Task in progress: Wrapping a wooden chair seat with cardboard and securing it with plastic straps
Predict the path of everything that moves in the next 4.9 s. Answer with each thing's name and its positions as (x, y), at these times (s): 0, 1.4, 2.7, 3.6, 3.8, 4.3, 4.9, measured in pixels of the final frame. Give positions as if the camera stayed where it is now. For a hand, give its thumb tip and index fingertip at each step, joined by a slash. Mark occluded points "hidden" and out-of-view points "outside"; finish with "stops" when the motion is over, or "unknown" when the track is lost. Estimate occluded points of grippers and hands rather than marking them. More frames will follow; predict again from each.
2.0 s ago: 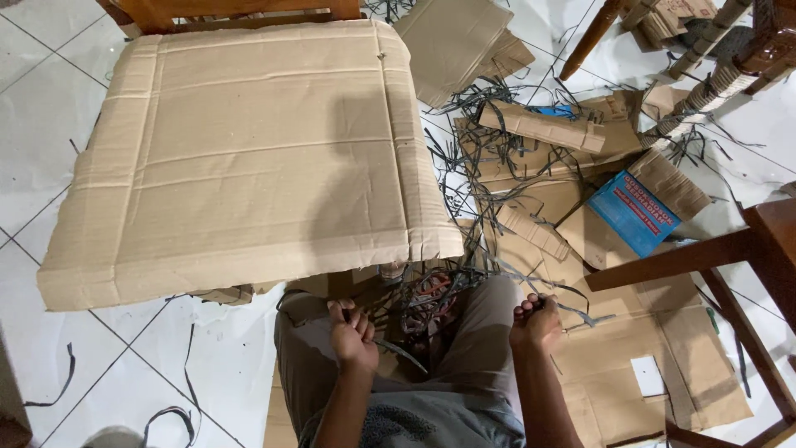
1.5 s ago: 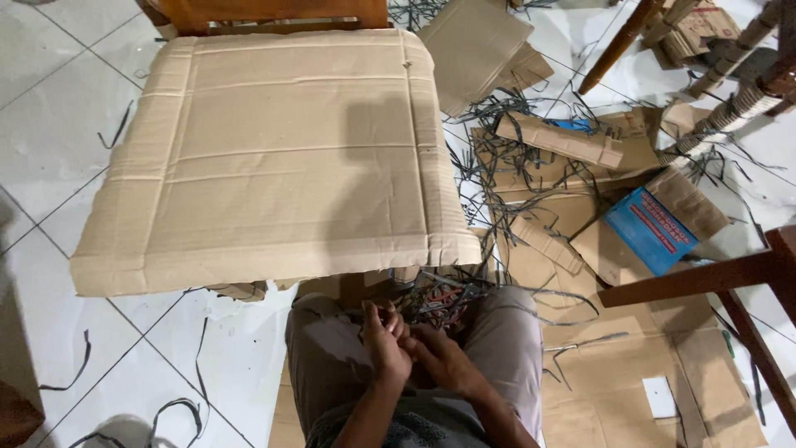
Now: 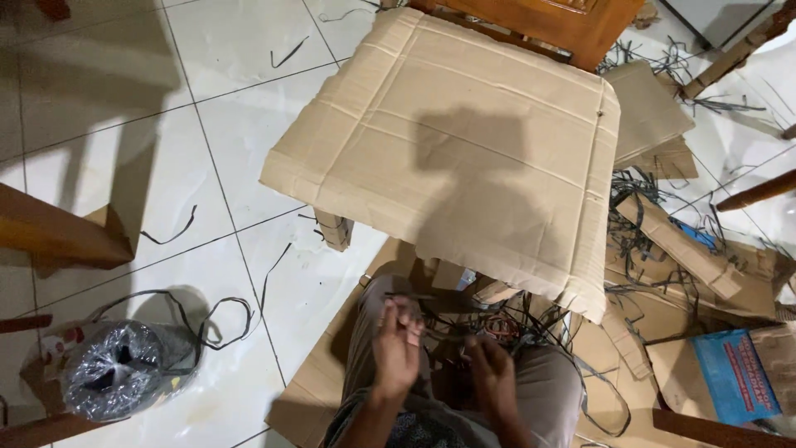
black plastic strap: (442, 333) (471, 304) (310, 246) (439, 190) (436, 187) (437, 185) (344, 144)
left hand: (405, 318)/(409, 303) (319, 260)/(330, 251) (320, 217)/(332, 216) (244, 146)/(255, 141) (240, 114)/(255, 114) (314, 124)/(313, 127) (404, 166)/(410, 164)
right hand: (471, 345)/(461, 348) (641, 343)/(635, 346) (565, 213)/(548, 210) (482, 230)/(484, 212) (480, 231)/(482, 212) (480, 230)/(481, 210) (492, 214)/(489, 215)

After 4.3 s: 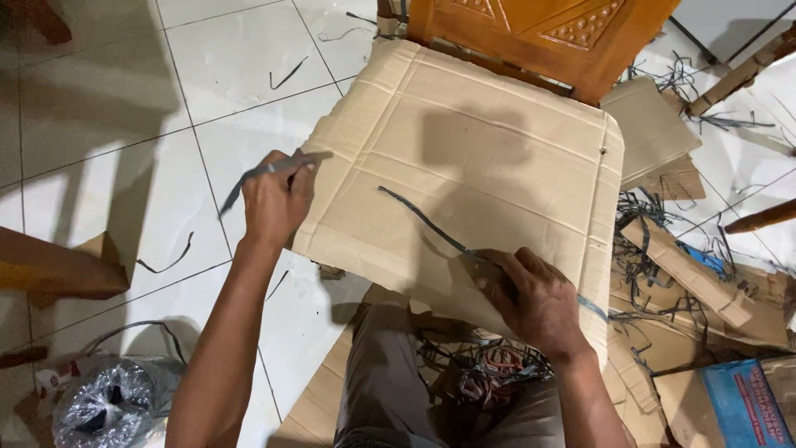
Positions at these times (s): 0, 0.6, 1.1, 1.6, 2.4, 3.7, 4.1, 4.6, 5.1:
black plastic strap: (438, 230) (341, 190) (363, 202) (381, 211) (411, 229) (420, 235) (414, 234) stops
left hand: (309, 165)/(308, 167) (403, 208)/(410, 206) (447, 225)/(442, 228) (481, 250)/(476, 259) (515, 260)/(501, 274) (583, 289)/(575, 293) (585, 298)/(574, 299) (580, 296)/(568, 297) (580, 292)/(574, 290)
right hand: (484, 279)/(484, 258) (496, 266)/(492, 265) (550, 256)/(539, 253) (585, 272)/(578, 266) (601, 293)/(594, 293) (596, 307)/(586, 313) (591, 313)/(575, 310) (623, 301)/(618, 306) (632, 336)/(623, 339)

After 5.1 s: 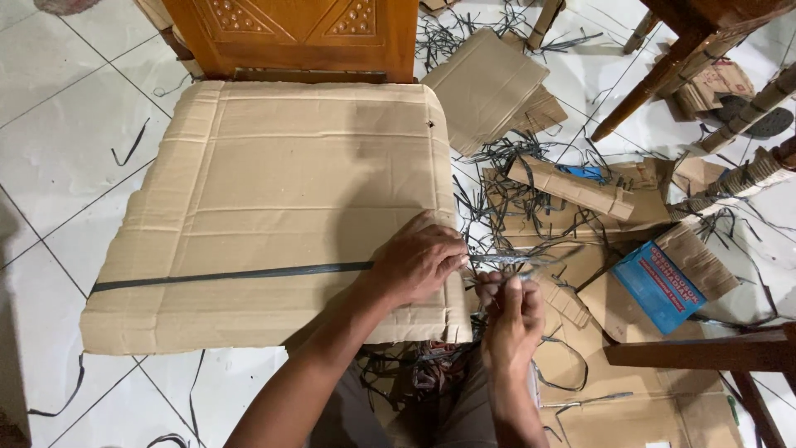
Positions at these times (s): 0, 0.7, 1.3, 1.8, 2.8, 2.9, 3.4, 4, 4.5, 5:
left hand: (460, 259)/(457, 258) (456, 258)/(459, 254) (446, 257)/(450, 245) (450, 267)/(452, 254) (461, 265)/(451, 253) (460, 262)/(451, 253) (461, 252)/(440, 255) (458, 240)/(455, 251) (446, 225)/(447, 236) (447, 228)/(448, 236)
right hand: (515, 281)/(510, 286) (467, 254)/(470, 262) (467, 276)/(461, 261) (473, 260)/(470, 276) (472, 249)/(471, 253) (471, 250)/(472, 254) (470, 248)/(470, 247) (466, 244)/(462, 247) (469, 261)/(466, 265) (499, 279)/(496, 292)

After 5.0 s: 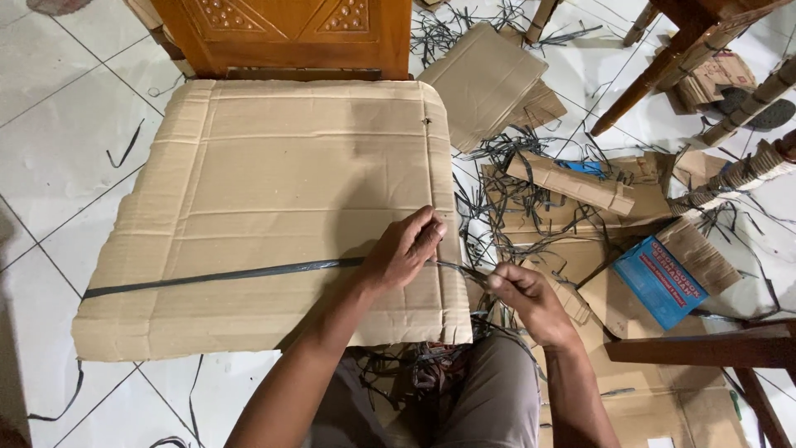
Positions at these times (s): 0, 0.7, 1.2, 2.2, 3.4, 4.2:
left hand: (441, 228)/(442, 236) (442, 227)/(442, 237) (443, 227)/(444, 239) (425, 221)/(424, 241) (446, 285)/(452, 294) (465, 306)/(468, 310)
right hand: (495, 279)/(492, 291) (504, 251)/(480, 233) (485, 227)/(480, 239) (474, 217)/(458, 230) (464, 220)/(458, 227) (461, 217)/(452, 227)

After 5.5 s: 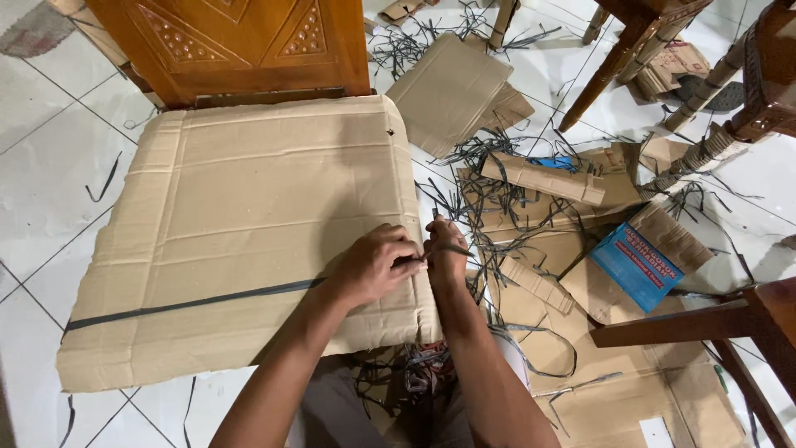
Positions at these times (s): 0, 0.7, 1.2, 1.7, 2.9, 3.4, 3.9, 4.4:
right hand: (436, 220)/(431, 227) (440, 263)/(435, 263) (433, 271)/(430, 271) (434, 263)/(434, 264) (439, 264)/(429, 274) (440, 256)/(430, 261) (437, 256)/(434, 263) (441, 268)/(440, 274)

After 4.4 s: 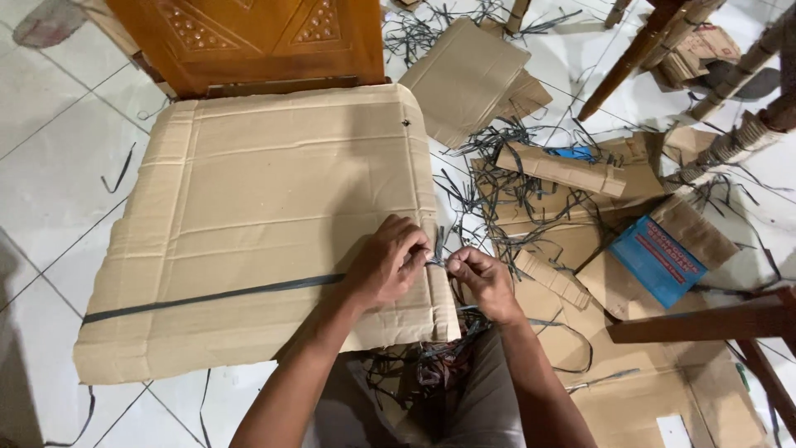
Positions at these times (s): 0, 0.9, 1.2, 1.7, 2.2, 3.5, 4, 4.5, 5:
left hand: (427, 252)/(420, 249) (435, 269)/(420, 266) (433, 269)/(422, 266) (435, 270)/(425, 268) (435, 264)/(424, 266) (437, 264)/(418, 267) (445, 258)/(435, 257) (448, 346)/(454, 337) (398, 352)/(381, 335)
right hand: (450, 265)/(449, 271) (500, 251)/(493, 249) (495, 236)/(485, 225) (461, 232)/(446, 234) (458, 207)/(451, 206) (451, 227)/(445, 224) (491, 264)/(483, 257) (449, 333)/(444, 330) (414, 355)/(410, 351)

